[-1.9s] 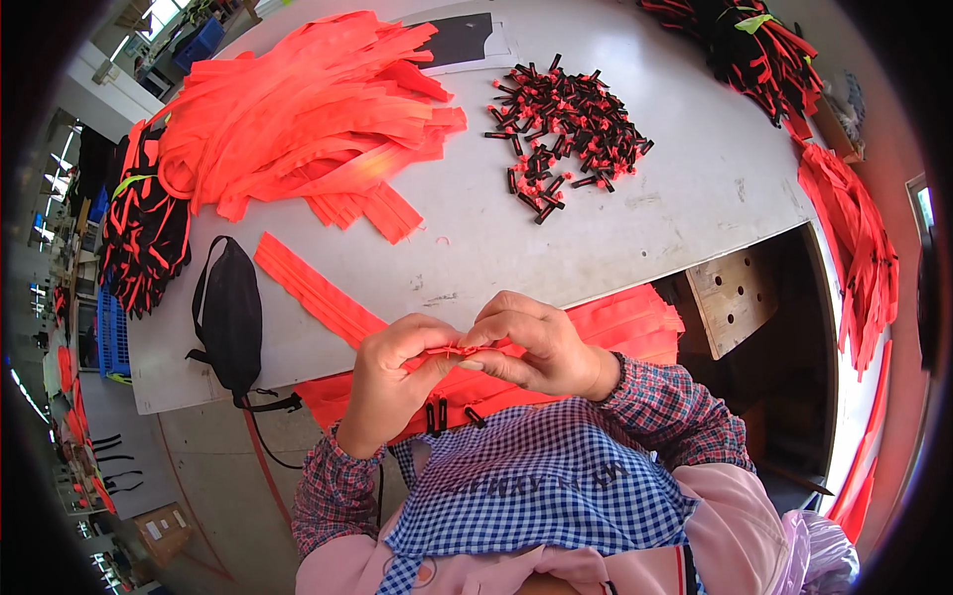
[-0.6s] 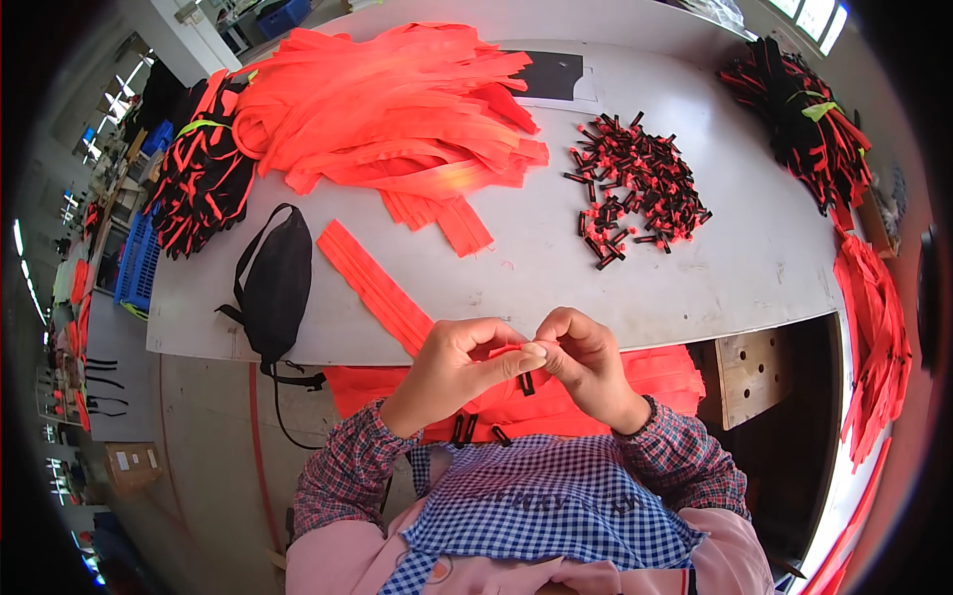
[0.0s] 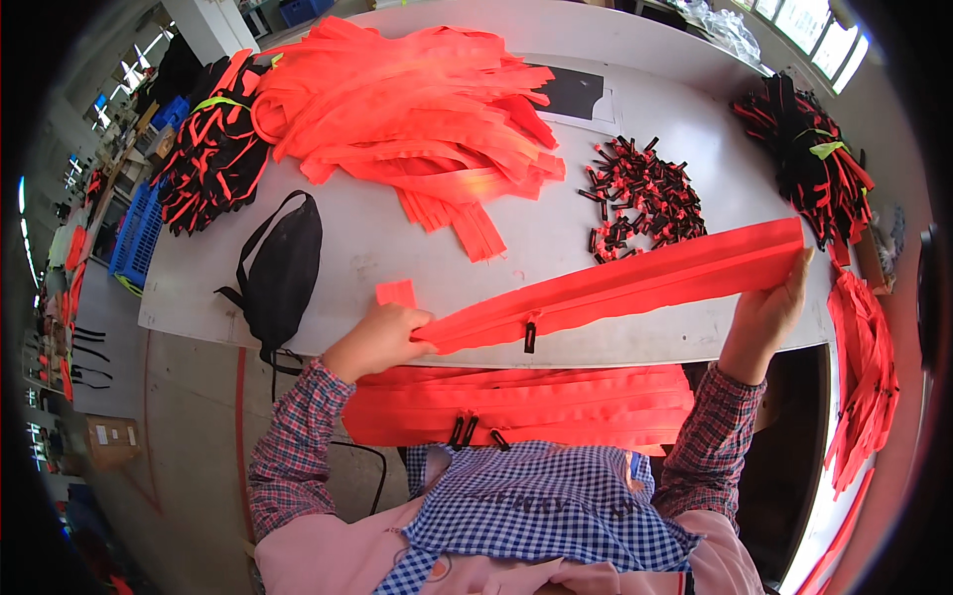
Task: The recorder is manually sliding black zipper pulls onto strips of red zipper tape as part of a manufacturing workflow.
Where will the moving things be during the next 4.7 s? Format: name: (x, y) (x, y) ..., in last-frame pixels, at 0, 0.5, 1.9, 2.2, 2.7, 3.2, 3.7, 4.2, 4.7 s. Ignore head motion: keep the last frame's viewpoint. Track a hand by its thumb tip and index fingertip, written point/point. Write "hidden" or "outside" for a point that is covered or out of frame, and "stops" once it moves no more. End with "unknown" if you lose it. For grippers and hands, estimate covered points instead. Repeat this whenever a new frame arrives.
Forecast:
red zipper tape strip: (551, 305) (442, 373) (504, 392) (513, 388) (522, 393) (524, 404) (512, 402) (519, 404) (528, 410)
black zipper pull: (530, 336) (446, 394) (470, 393) (475, 390) (480, 395) hidden hidden hidden hidden
black zipper pull: hidden hidden hidden hidden (559, 343) (546, 363) (532, 384) (469, 348) (480, 349)
left hand: (431, 349)/(418, 330) (304, 275)/(297, 246) (477, 336)/(483, 319) (466, 334)/(468, 317) (494, 342)/(496, 328) (502, 368)/(518, 351) (505, 357)/(510, 343) (500, 352)/(513, 319) (517, 371)/(527, 344)
right hand: (810, 257)/(786, 234) (639, 389)/(650, 378) (577, 269)/(578, 265) (595, 230)/(602, 229) (575, 326)/(568, 315) (533, 377)/(541, 350) (535, 359)/(536, 323) (529, 364)/(521, 367) (529, 372)/(526, 377)

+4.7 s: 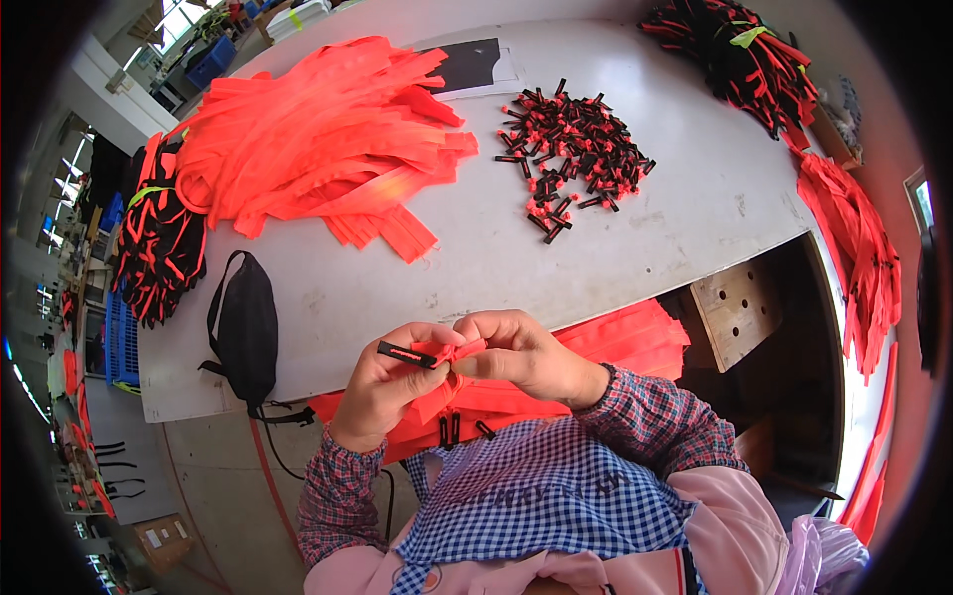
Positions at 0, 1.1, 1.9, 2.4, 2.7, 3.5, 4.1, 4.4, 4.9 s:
red zipper tape strip: (474, 400) (471, 397) (464, 416) (467, 418) (468, 418) (454, 404) (444, 260) (509, 389) (493, 397)
black zipper pull: hidden hidden hidden hidden hidden hidden (345, 391) (436, 448) (422, 440)
black zipper pull: (407, 354) (408, 347) (435, 404) (441, 415) (444, 409) (486, 358) (351, 389) (438, 442) (446, 428)
left hand: (447, 365)/(454, 334) (443, 369)/(453, 341) (418, 384)/(434, 363) (427, 390)/(440, 376) (436, 385)/(448, 369) (449, 376)/(444, 359) (357, 360)/(356, 346) (423, 428)/(405, 406) (388, 199)/(375, 181)
right hand: (463, 362)/(462, 368) (461, 358)/(458, 365) (450, 397)/(446, 373) (454, 408)/(449, 386) (457, 404)/(458, 384) (442, 364)/(451, 359) (796, 70)/(766, 56) (705, 298)/(698, 304) (610, 290)/(610, 282)

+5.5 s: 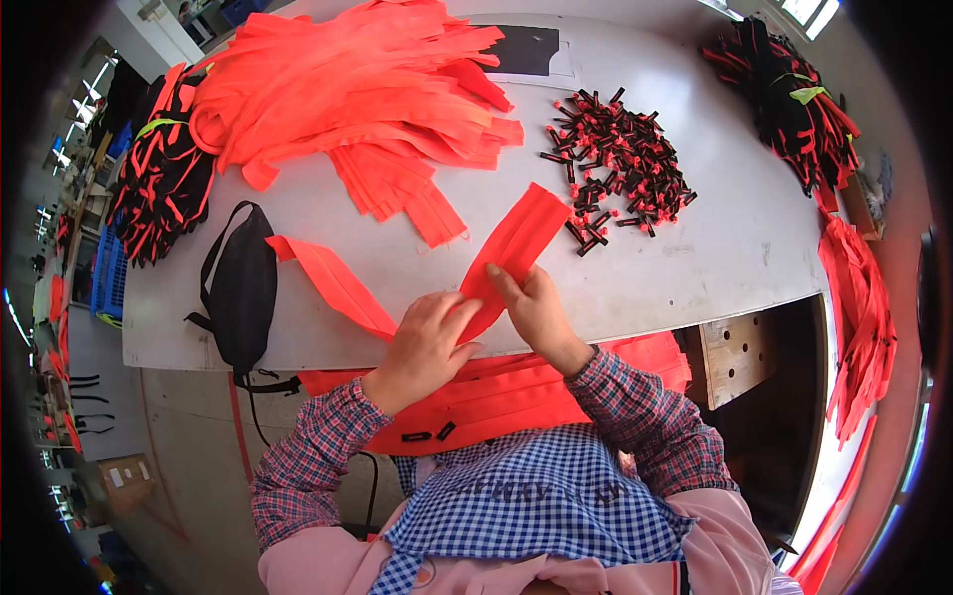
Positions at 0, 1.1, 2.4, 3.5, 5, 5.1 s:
red zipper tape strip: (424, 330) (394, 356) (207, 315) (439, 302) (431, 316) (430, 315)
black zipper pull: hidden hidden hidden (559, 366) (533, 387) (524, 387)
left hand: (470, 333)/(472, 290) (500, 353)/(508, 344) (121, 447)/(88, 425) (519, 335)/(526, 313) (516, 364)/(524, 323) (516, 364)/(522, 324)
right hand: (489, 268)/(481, 269) (512, 354)/(516, 369) (610, 235)/(617, 235) (551, 330)/(539, 309) (533, 364)/(530, 343) (533, 365)/(529, 343)

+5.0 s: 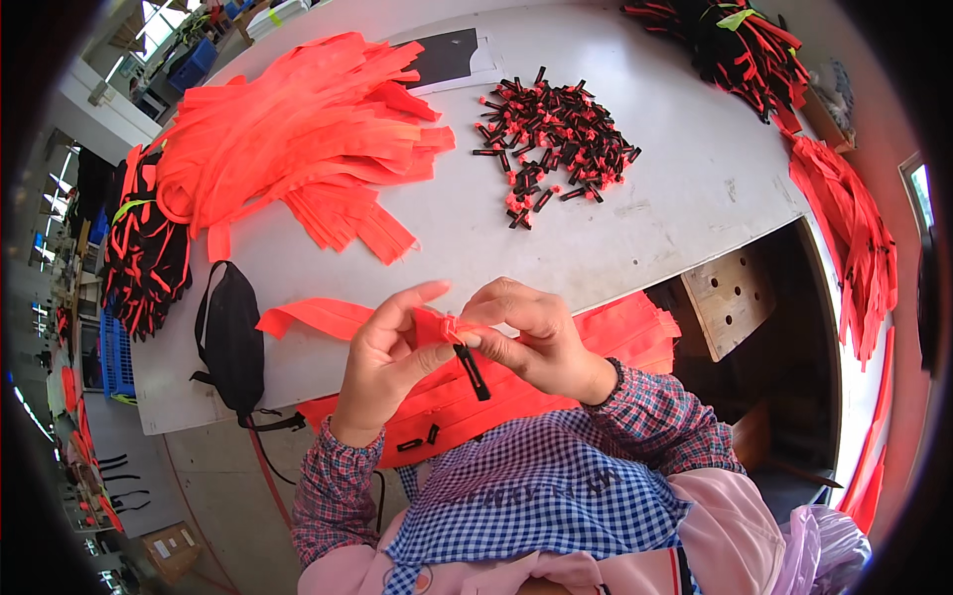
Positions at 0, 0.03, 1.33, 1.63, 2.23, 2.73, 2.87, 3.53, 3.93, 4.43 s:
red zipper tape strip: (362, 324) (362, 324) (368, 332) (364, 338) (338, 374) (328, 384) (322, 386) (331, 377) (346, 350) (371, 347)
black zipper pull: (472, 372) (463, 373) (485, 389) (481, 395) (488, 381) (481, 382) (472, 384) (478, 390) (482, 394) (501, 407)
left hand: (451, 353)/(452, 313) (452, 352)/(452, 315) (462, 365)/(463, 353) (466, 362)/(466, 345) (467, 362)/(461, 343) (460, 366)/(452, 352) (451, 363)/(440, 350) (447, 378)/(435, 363) (453, 377)/(452, 360) (462, 383)/(461, 362)
right hand: (464, 349)/(459, 330) (464, 351)/(458, 330) (471, 379)/(473, 356) (466, 377)/(477, 360) (478, 342)/(493, 326) (461, 354)/(458, 335) (446, 361)/(441, 340) (455, 370)/(461, 350) (458, 389)/(454, 359) (466, 391)/(466, 367)

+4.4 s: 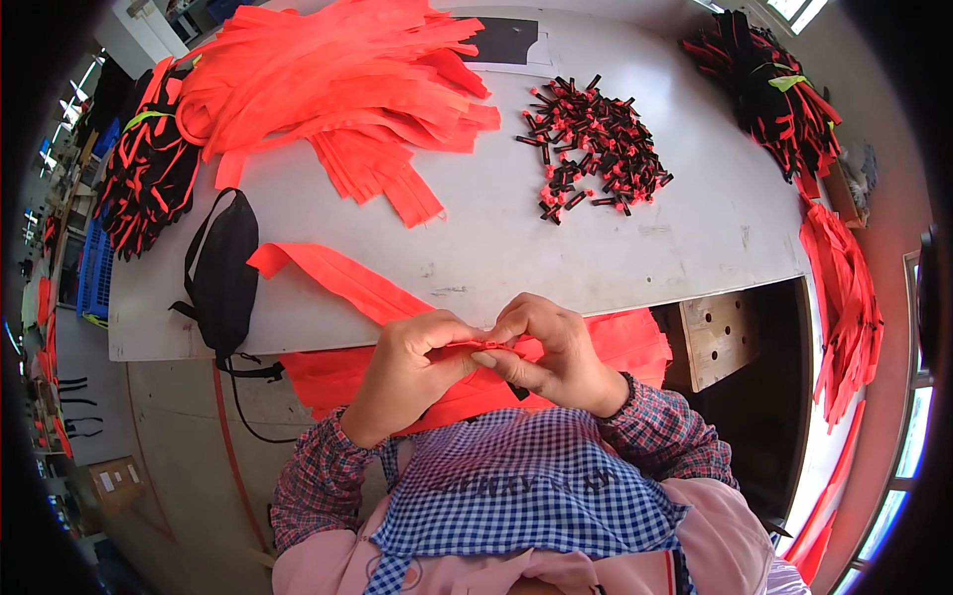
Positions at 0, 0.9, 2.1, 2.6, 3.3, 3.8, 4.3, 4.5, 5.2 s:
red zipper tape strip: (395, 305) (413, 336) (413, 340) (413, 339) (412, 336) (418, 346) (511, 294) (494, 281) (456, 372)
black zipper pull: (518, 390) (492, 358) (491, 353) (493, 355) (492, 368) (504, 396) (579, 309) (564, 308) hidden
left hand: (481, 360)/(485, 338) (487, 346)/(499, 342) (484, 336)/(494, 332) (484, 339)/(495, 336) (500, 332)/(506, 328) (519, 352)/(513, 349) (387, 339)/(377, 316) (282, 318)/(276, 309) (447, 328)/(458, 308)
right hand: (487, 368)/(492, 344) (500, 345)/(491, 351) (501, 334)/(489, 333) (499, 338)/(490, 342) (515, 332)/(513, 331) (562, 257)/(549, 267) (783, 224)/(782, 211) (778, 248)/(767, 243) (472, 332)/(468, 311)

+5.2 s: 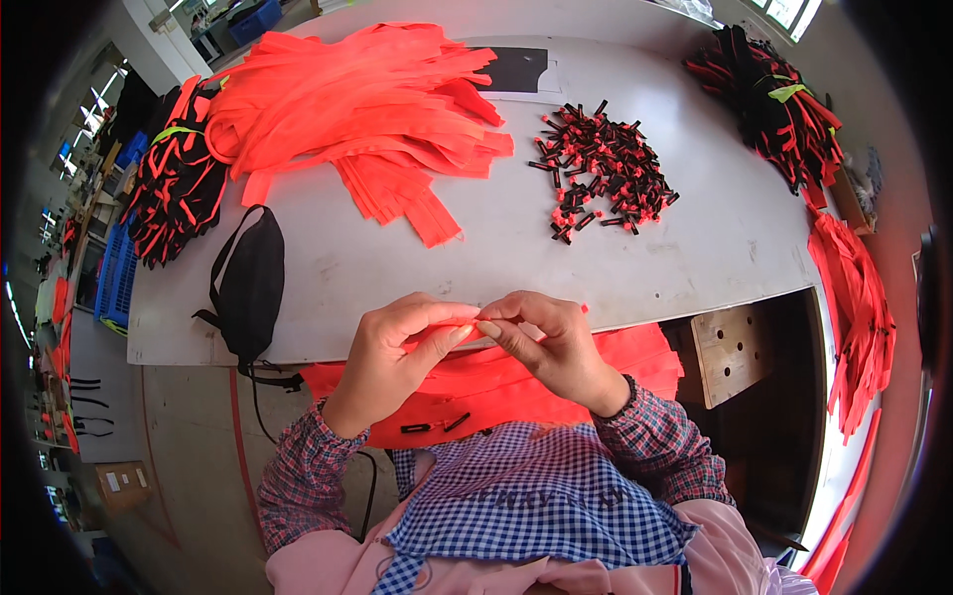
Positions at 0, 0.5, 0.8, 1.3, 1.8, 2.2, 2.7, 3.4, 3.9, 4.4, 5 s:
red zipper tape strip: (469, 372) (481, 385) (484, 373) (486, 363) (485, 364) (498, 373) (497, 375) (496, 380) (488, 381) (472, 385) (455, 406)
black zipper pull: hidden hidden hidden hidden (517, 339) (489, 346) (477, 337) (462, 369) (485, 324) (488, 361) (488, 407)
left hand: (461, 330)/(472, 313) (470, 342)/(479, 326) (461, 335)/(472, 319) (428, 320)/(429, 304) (466, 312)/(466, 295) (478, 323)/(482, 306) (468, 319)/(469, 281) (461, 336)/(476, 313) (465, 359)/(471, 324) (454, 354)/(462, 326) (445, 375)/(453, 357)
right hand: (484, 335)/(481, 317) (487, 327)/(487, 336) (516, 287)/(513, 298) (563, 234)/(567, 231) (537, 306)/(518, 308) (514, 307)/(495, 304) (499, 313)/(484, 303) (485, 339)/(477, 345) (485, 347)/(482, 346) (482, 349)/(473, 339) (468, 393)/(467, 365)

